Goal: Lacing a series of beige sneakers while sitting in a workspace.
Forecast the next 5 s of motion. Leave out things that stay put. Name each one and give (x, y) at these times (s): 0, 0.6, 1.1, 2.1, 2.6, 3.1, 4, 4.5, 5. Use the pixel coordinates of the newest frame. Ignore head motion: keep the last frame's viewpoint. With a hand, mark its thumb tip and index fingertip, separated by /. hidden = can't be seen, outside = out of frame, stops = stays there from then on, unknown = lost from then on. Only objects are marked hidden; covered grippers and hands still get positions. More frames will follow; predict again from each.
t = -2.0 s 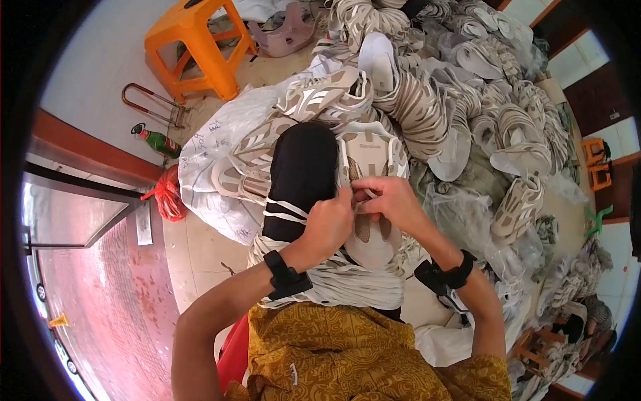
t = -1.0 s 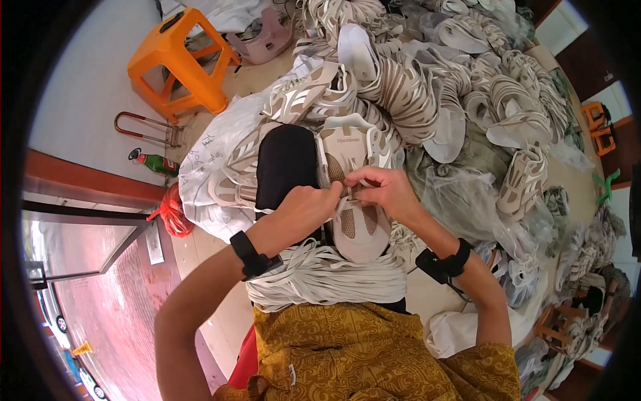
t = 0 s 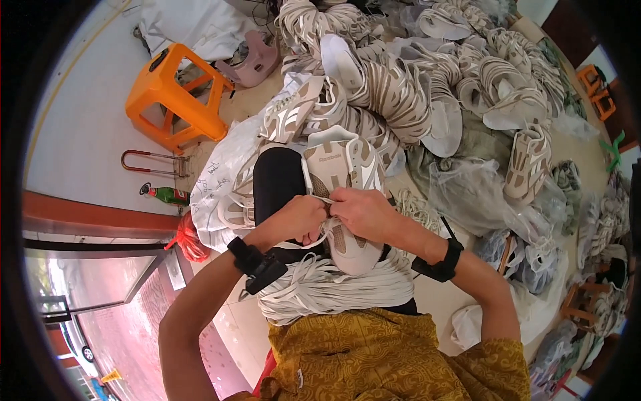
flat cream shoelace: (327, 216) (324, 218) (320, 221) (335, 221) (354, 216) (358, 218) (362, 214) (350, 218) (343, 210)
left hand: (322, 214)/(320, 226) (317, 215)/(317, 226) (322, 217)/(324, 223) (327, 188)/(322, 187) (349, 205)/(348, 206) (354, 209)/(356, 215) (357, 213)/(360, 209) (360, 203)/(354, 203) (313, 167)/(316, 169)
right hand: (341, 215)/(338, 213) (336, 219)/(336, 216) (335, 218)/(335, 214) (357, 219)/(352, 210) (370, 214)/(370, 220) (373, 216)/(375, 220) (371, 212)/(373, 201) (377, 210)/(383, 209) (367, 213)/(367, 192)

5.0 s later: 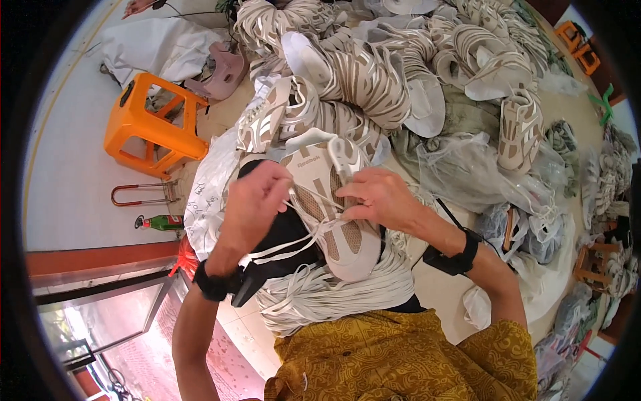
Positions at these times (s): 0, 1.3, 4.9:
flat cream shoelace: (322, 221) (330, 216) (336, 212)
left hand: (283, 184)/(287, 185) (355, 279)/(369, 258) (142, 155)/(149, 160)
right hand: (350, 218)/(346, 197) outside unknown

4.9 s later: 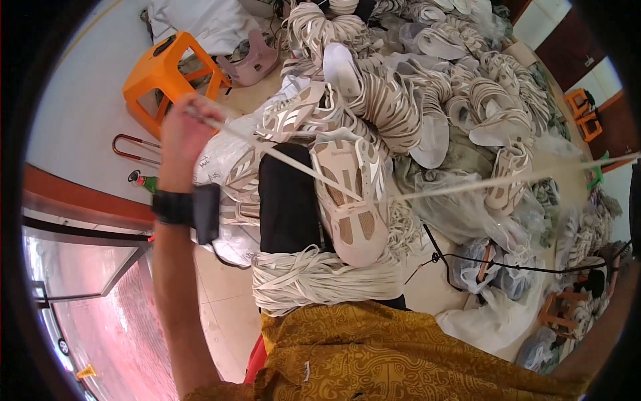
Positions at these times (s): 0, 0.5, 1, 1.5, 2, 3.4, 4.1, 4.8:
beige sneaker upper: (352, 198) (352, 198) (352, 198) (352, 198) (352, 198) (361, 186) (347, 196) (350, 199)
flat cream shoelace: (355, 204) (339, 222) (356, 205) (350, 215) (342, 208) (362, 208) (349, 209) (356, 210)
left hand: (191, 98)/(196, 105) (99, 234)/(99, 240) (55, 256)/(60, 265) (45, 269)/(47, 265) (289, 188)/(297, 185) (359, 198)/(353, 196) (333, 207)/(332, 205) (349, 190)/(348, 187)

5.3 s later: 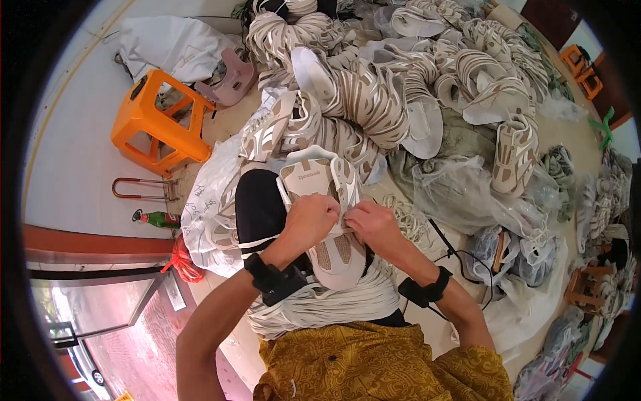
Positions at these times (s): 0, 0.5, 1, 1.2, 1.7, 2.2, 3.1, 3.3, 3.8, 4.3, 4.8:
flat cream shoelace: (335, 231) (339, 231) (339, 231) (320, 225) (312, 219) (318, 223) (320, 215) (326, 215) stops
left hand: (332, 212)/(334, 216) (336, 216)/(336, 215) (336, 217)/(336, 215) (294, 205)/(295, 203) (158, 201)/(164, 200) (219, 207)/(216, 190) (223, 211)/(225, 205) (303, 234)/(308, 221) (302, 240)/(305, 228) (305, 235)/(306, 228) (278, 214)/(278, 202)
right hand: (351, 222)/(356, 218) (351, 219)/(342, 198) (355, 211)/(356, 200) (350, 218)/(350, 205) (462, 89)/(452, 91) (405, 151)/(402, 141) (395, 146)/(393, 145) (382, 160)/(379, 161) (382, 162)/(379, 162) (383, 152)/(379, 147) (399, 135)/(398, 136)

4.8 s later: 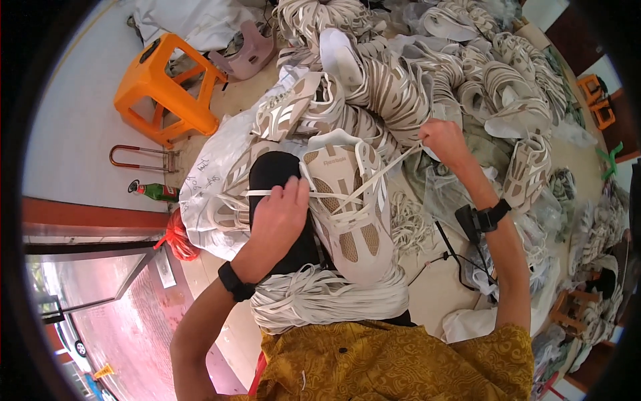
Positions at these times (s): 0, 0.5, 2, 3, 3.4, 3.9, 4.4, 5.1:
flat cream shoelace: (349, 207) (339, 214) (284, 220) (331, 217) (340, 219) (344, 225) (347, 223) (350, 226)
left hand: (298, 202)/(300, 189) (247, 235)/(252, 222) (62, 272)/(58, 269) (318, 212)/(315, 209) (320, 224)/(324, 218) (319, 215)/(315, 211) (332, 214)/(330, 212) (353, 199)/(354, 198)
right hand: (427, 136)/(426, 137) (438, 141)/(439, 142) (618, 168)/(617, 165) (346, 222)/(333, 206) (347, 225)/(336, 213) (369, 207)/(361, 199) (366, 208)/(367, 205) (369, 214)/(376, 213)

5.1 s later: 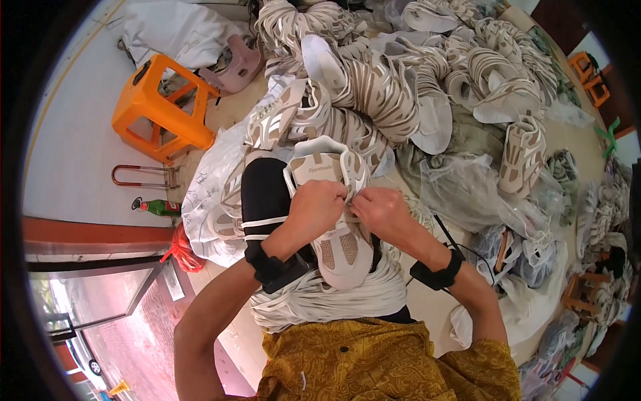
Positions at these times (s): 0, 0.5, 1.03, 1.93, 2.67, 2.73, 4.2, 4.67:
flat cream shoelace: (340, 224) (336, 223) (311, 213) (328, 204) (331, 209) (331, 209) (330, 206) (329, 204)
left hand: (339, 197)/(341, 196) (339, 201)/(336, 200) (282, 193)/(293, 193) (146, 206)/(149, 197) (306, 216)/(306, 211) (307, 214)/(308, 211) (250, 205)/(253, 198) (235, 178)/(242, 170)
right hand: (358, 210)/(364, 209) (356, 203)/(349, 186) (311, 234)/(309, 222) (545, 119)/(540, 120) (354, 212)/(347, 202) (353, 209)/(347, 201) (357, 203)/(359, 201) (519, 109)/(509, 101)

